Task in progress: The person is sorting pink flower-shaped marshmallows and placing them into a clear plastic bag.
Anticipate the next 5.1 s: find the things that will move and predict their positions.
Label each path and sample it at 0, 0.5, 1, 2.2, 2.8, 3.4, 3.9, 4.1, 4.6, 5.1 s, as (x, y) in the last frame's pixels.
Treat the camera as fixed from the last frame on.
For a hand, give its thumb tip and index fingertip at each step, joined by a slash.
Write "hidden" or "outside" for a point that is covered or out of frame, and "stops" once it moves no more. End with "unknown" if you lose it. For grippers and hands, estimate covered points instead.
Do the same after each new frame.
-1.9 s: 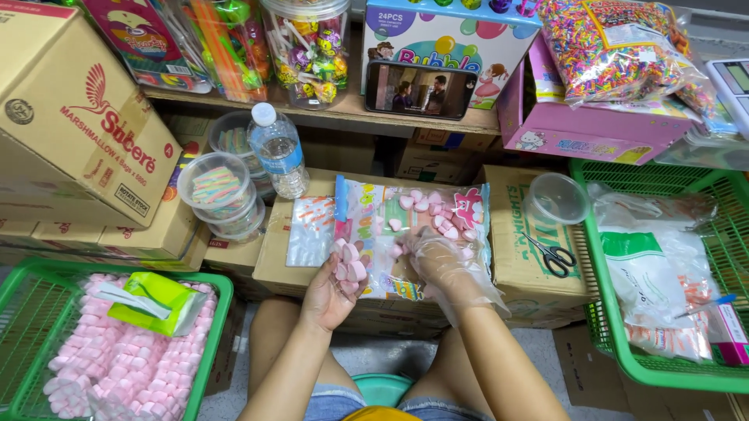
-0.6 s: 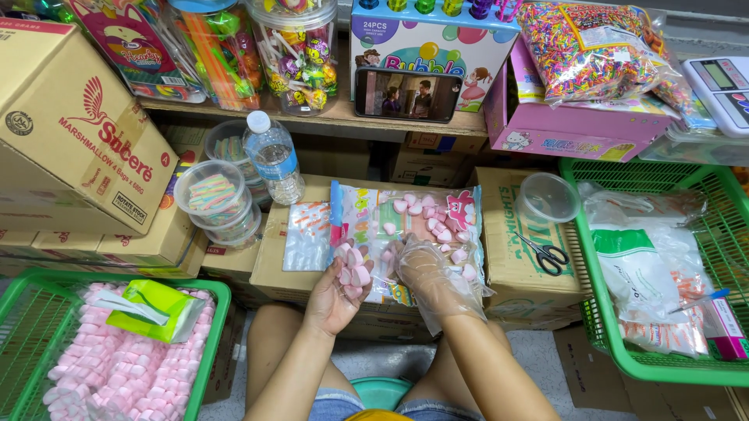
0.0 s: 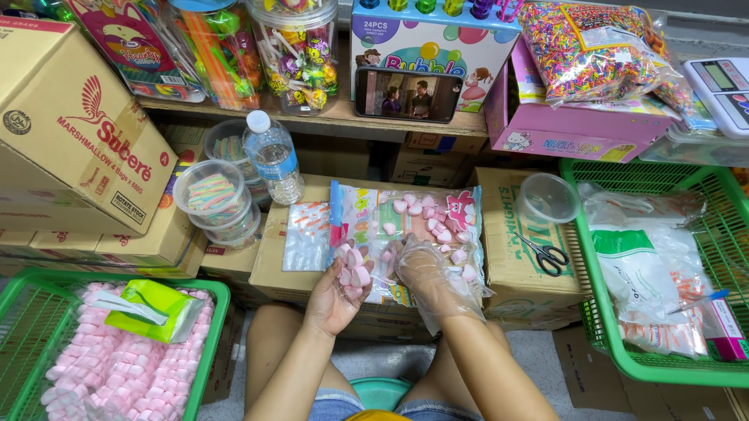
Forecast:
small clear bag of pink marshmallows: (352, 270) (353, 269) (354, 265) (373, 248) (387, 251) (388, 253) (391, 252) stops
handful of pink marshmallows: hidden hidden hidden (401, 217) (408, 239) hidden hidden hidden hidden hidden
left hand: (340, 257)/(357, 250) (340, 258)/(357, 250) (340, 249)/(358, 243) (361, 233)/(366, 224) (391, 240)/(384, 229) (395, 242)/(384, 231) (395, 241)/(384, 231) (399, 243)/(387, 231) (396, 248)/(394, 234) (406, 253)/(392, 228)
right hand: (397, 254)/(398, 251) (397, 251)/(399, 251) (397, 271)/(404, 257) (418, 207)/(408, 197) (412, 241)/(405, 229) (403, 234)/(411, 223) (413, 236)/(414, 229) (407, 244)/(408, 232) (433, 246)/(428, 241) (421, 244)/(415, 233)

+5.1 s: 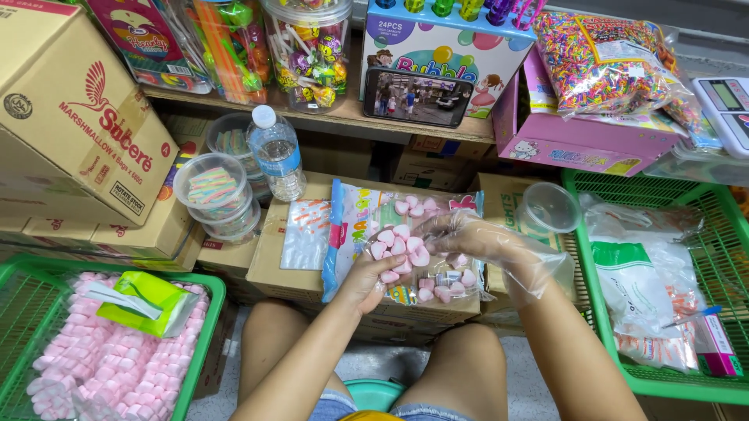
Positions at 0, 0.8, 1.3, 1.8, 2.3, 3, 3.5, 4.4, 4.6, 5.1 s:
small clear bag of pink marshmallows: (397, 251) (400, 255) (401, 254) (401, 254) (398, 253) (328, 257) (306, 266) (342, 268) (344, 268) (349, 267)
left hand: (408, 256)/(394, 230) (412, 257)/(400, 233) (413, 257)/(398, 227) (414, 256)/(397, 227) (406, 252)/(399, 233) (303, 247)/(329, 229) (281, 263)/(307, 243) (311, 252)/(348, 243) (311, 251)/(350, 243) (318, 247)/(355, 243)
right hand: (424, 248)/(418, 237) (427, 265)/(417, 254) (430, 256)/(428, 245) (427, 256)/(425, 244) (429, 240)/(429, 237) (422, 239)/(424, 238) (412, 250)/(412, 239) (427, 226)/(413, 223) (422, 226)/(412, 232) (431, 240)/(409, 219)

